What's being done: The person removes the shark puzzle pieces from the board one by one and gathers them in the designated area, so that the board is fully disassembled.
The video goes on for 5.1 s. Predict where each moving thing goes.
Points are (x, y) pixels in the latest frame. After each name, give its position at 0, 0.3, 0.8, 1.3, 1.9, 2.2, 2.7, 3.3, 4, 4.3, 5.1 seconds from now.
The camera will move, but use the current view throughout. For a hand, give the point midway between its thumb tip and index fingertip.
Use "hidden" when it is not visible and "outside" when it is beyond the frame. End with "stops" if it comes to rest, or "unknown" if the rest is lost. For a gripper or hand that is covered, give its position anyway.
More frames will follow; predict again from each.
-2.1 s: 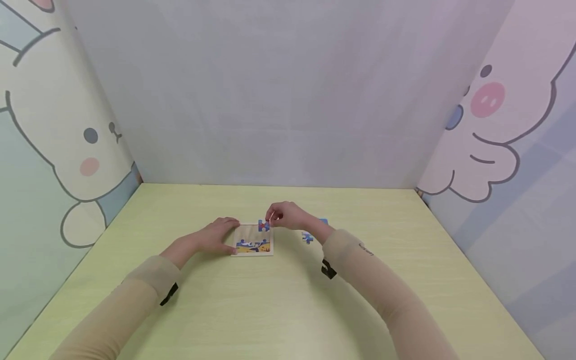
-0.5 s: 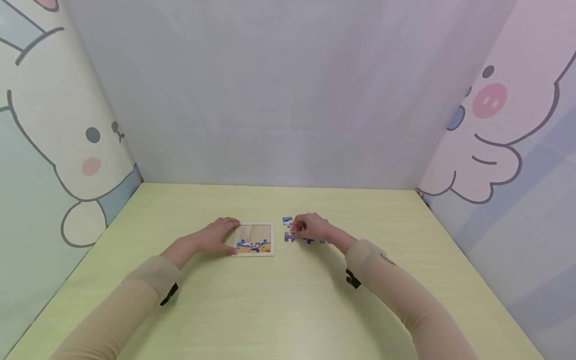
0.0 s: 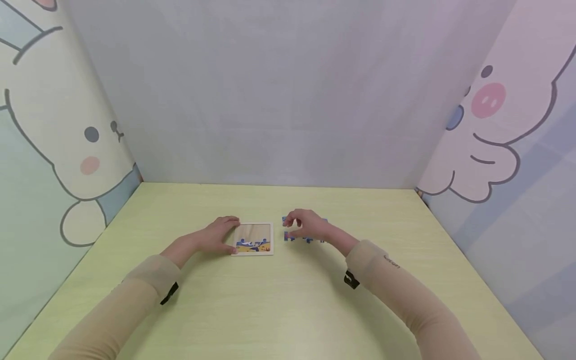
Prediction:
orange and blue corner puzzle piece: (265, 246) (265, 246) (265, 246) (265, 246) (265, 246) (265, 246) (265, 243) (284, 235) (314, 241) (325, 249) (328, 253)
left hand: (237, 238) (240, 243) (241, 248) stops
right hand: (286, 233) (279, 238) (268, 244) (264, 248) (264, 247) (263, 245) (266, 239) (284, 233) (315, 239) (326, 247) (330, 250)

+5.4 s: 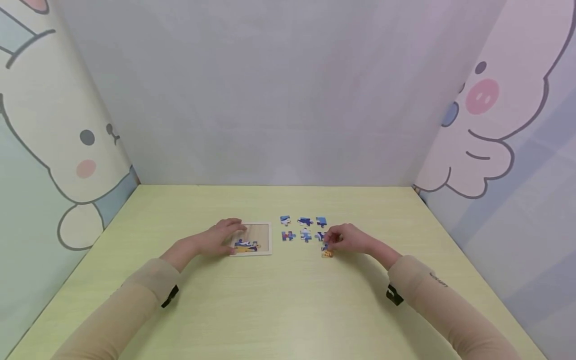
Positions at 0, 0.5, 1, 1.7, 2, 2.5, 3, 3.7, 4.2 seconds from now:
right hand: (328, 249) (324, 237) (305, 227) (270, 229) (259, 232) (251, 245) stops

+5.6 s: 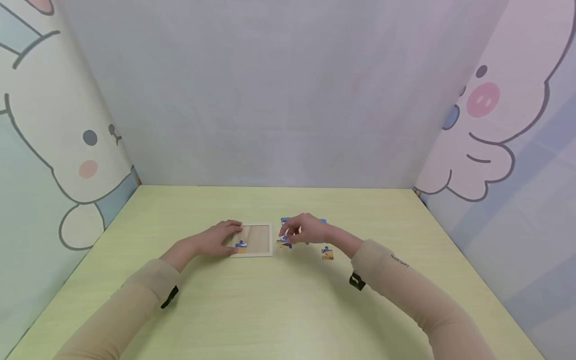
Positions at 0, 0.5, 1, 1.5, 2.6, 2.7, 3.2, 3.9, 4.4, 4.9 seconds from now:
blue, white and yellow edge puzzle piece: (284, 242) (300, 251) (308, 253) stops
right hand: (284, 243) (300, 249) (307, 253) (305, 249) (266, 230) (263, 231) (251, 239) (243, 248) stops

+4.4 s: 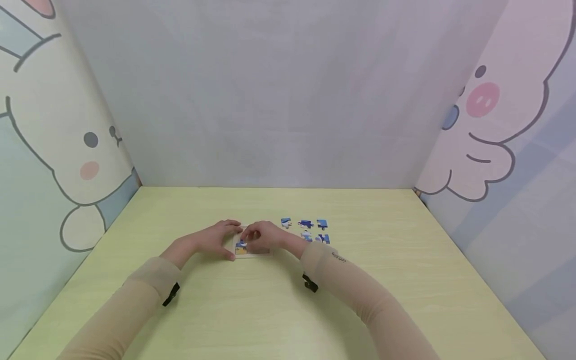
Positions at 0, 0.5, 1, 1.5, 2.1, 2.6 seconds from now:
yellow and blue corner puzzle piece: (240, 248) (241, 248) (250, 245) (265, 243) (285, 250) (289, 254)
right hand: (242, 246) (242, 244) (250, 240) (266, 238) (288, 245) (290, 251)

